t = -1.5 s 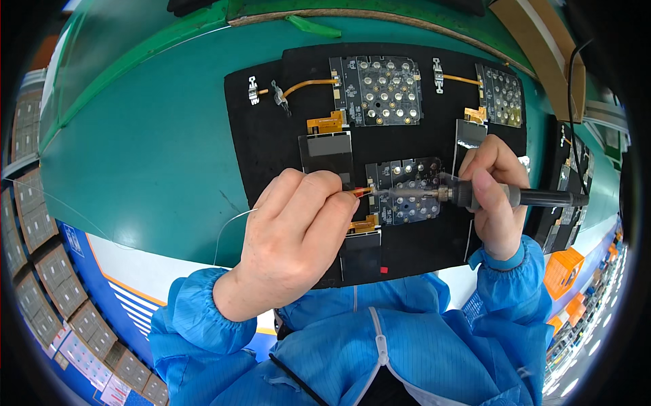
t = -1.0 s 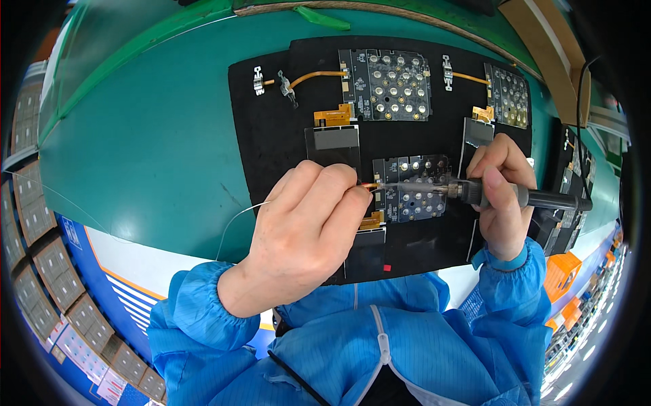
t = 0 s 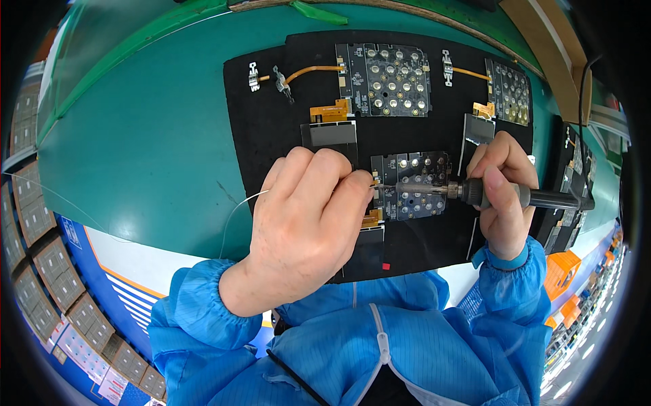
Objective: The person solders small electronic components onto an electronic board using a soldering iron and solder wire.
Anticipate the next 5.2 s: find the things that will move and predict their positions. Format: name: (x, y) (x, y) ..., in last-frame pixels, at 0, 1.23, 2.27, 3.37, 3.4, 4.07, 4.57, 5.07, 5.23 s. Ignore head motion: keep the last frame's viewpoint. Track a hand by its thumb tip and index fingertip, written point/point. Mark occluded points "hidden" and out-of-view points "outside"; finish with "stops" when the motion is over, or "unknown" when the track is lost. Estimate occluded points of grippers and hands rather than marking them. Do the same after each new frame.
soldering iron: (473, 192) (474, 194) (466, 186) (467, 186) (467, 187) (468, 190) (469, 189) (517, 195) (590, 178)
solder wire: (258, 194) (343, 205) (372, 172) (377, 169) (377, 170) (378, 169) (369, 177) (359, 185) (325, 151)
left hand: (350, 190)/(360, 180) (341, 184)/(335, 181) (346, 179)/(334, 181) (348, 181)/(338, 179) (347, 182)/(337, 179) (348, 189)/(340, 181) (351, 191)/(342, 183) (338, 180)/(327, 165) (334, 182)/(329, 158)
right hand: (487, 176)/(486, 179) (490, 181)/(484, 182) (479, 171)/(477, 172) (482, 174)/(477, 173) (483, 174)/(477, 173) (483, 176)/(479, 174) (485, 176)/(479, 172) (544, 178)/(523, 172) (602, 185)/(593, 169)

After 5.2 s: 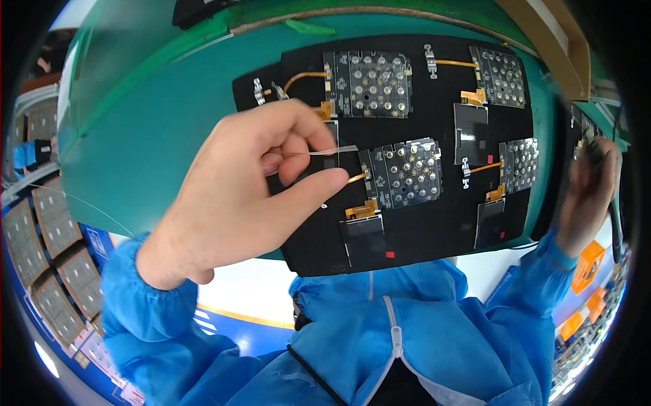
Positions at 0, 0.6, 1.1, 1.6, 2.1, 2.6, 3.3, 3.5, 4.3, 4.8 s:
soldering iron: (593, 154) (543, 161) (461, 194) (464, 193) (459, 195) stops
solder wire: (317, 153) (271, 196) (306, 230) (336, 222) (343, 218) (351, 218) (268, 231) (269, 230) (273, 226) (274, 226)
left hand: (327, 179)/(321, 159) (266, 208)/(255, 195) (294, 234)/(289, 234) (321, 228)/(317, 228) (322, 224)/(322, 224) (331, 221)/(331, 223) (345, 218)/(346, 219) (348, 217)/(349, 218) (357, 221)/(355, 207) (357, 221)/(355, 207)
right hand: (606, 160)/(595, 144) (555, 157)/(546, 148) (471, 177)/(471, 182) (479, 171)/(476, 179) (471, 174)/(474, 181) (470, 178)/(473, 185) stops

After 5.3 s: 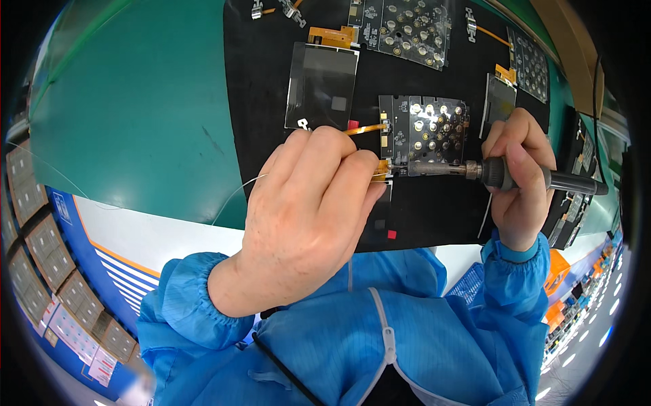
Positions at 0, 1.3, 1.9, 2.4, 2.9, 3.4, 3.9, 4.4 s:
soldering iron: (494, 173) (600, 167) (559, 157) (559, 106) (521, 86) stops
solder wire: (254, 179) (206, 111) (184, 113) outside (385, 45) (266, 17) (286, 23) (287, 16)
black foam tray with circuit boards: (415, 87) (415, 87) (388, 110) (352, 125) stops
left hand: (361, 184)/(367, 164) (181, 126)/(184, 128) (171, 128)/(186, 134) (286, 2)/outside (356, 50)/(365, 32) (371, 52)/(383, 38) (384, 62)/(392, 48) (394, 62)/(407, 38)
right hand: (513, 155)/(500, 158) (593, 128)/(599, 130) (581, 172)/(562, 161) (574, 95)/(562, 102) (534, 67)/(527, 82) (534, 63)/(526, 84) (532, 67)/(526, 84) (530, 73)/(523, 84)

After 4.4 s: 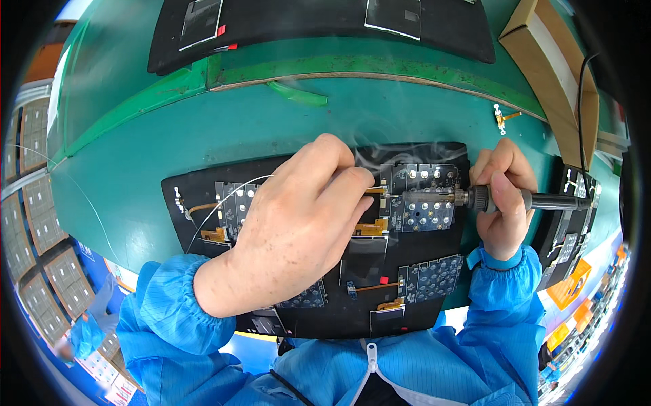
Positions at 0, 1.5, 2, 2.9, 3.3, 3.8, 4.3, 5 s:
soldering iron: (482, 198) (481, 198) (482, 200) (485, 197) (483, 200) (484, 200) (483, 199) (517, 203)
solder wire: (259, 179) (353, 178) (355, 178) (358, 178) (357, 180) (357, 179) (360, 178) (364, 178)
left hand: (355, 200)/(363, 182) (363, 186)/(351, 189) (361, 191)/(351, 192) (361, 190)/(351, 190) (358, 192)/(348, 193) (359, 191)/(349, 193) (363, 190)/(351, 194) (360, 188)/(346, 185)
right hand: (495, 181)/(490, 185) (497, 183)/(493, 185) (501, 182)/(493, 184) (499, 182)/(494, 183) (499, 184)/(493, 183) (500, 184)/(494, 185) (501, 185)/(494, 181) (540, 185)/(527, 183)

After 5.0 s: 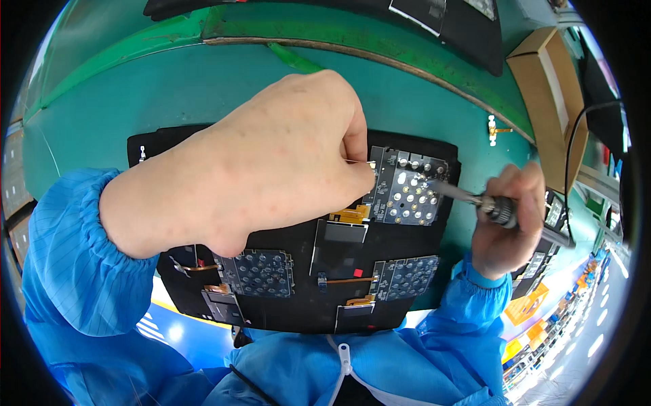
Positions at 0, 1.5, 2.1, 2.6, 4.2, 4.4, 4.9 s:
soldering iron: (501, 210) (469, 201) (531, 206) (551, 223) (486, 196) stops
solder wire: (355, 161) (230, 156) (336, 131) (295, 211) (226, 230) stops
left hand: (351, 171)/(333, 167) (327, 187)/(343, 176) (315, 161)/(343, 126) (264, 218)/(273, 207) (313, 251)/(360, 211) stops
right hand: (527, 197)/(514, 193) (491, 180)/(482, 187) (561, 202)/(548, 199) (578, 222)/(563, 216) (524, 203)/(489, 180) stops

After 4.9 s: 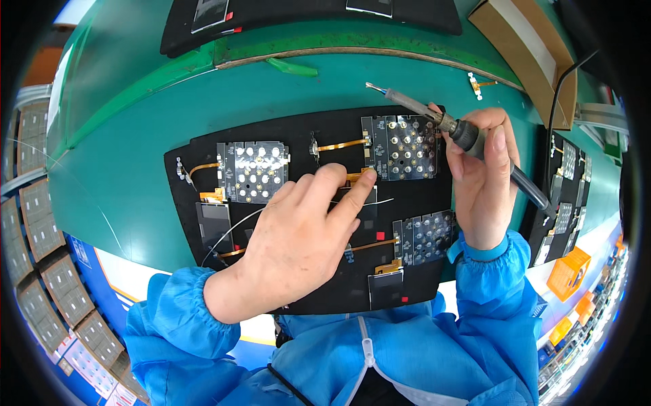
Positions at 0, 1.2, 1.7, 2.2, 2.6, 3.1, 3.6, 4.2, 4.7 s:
soldering iron: (469, 137) (462, 171) (461, 172) (460, 171) (461, 170) (461, 171) (469, 174) (584, 163) (466, 175)
solder wire: (256, 212) (240, 192) (249, 193) (258, 194) (258, 188) (258, 187) (258, 188) (337, 180) (238, 192)
left hand: (336, 224)/(364, 177) (325, 195)/(330, 182) (334, 197)/(337, 187) (340, 193)/(347, 183) (347, 197)/(351, 174) (346, 195)/(350, 173) (348, 196)/(352, 174) (312, 181)/(320, 167) (328, 189)/(329, 181)
right hand: (503, 129)/(474, 126) (471, 148)/(469, 160) (472, 149)/(469, 159) (470, 153)/(468, 161) (471, 150)/(468, 159) (474, 150)/(470, 158) (481, 153)/(473, 159) (580, 139)/(578, 132) (486, 156)/(476, 165)

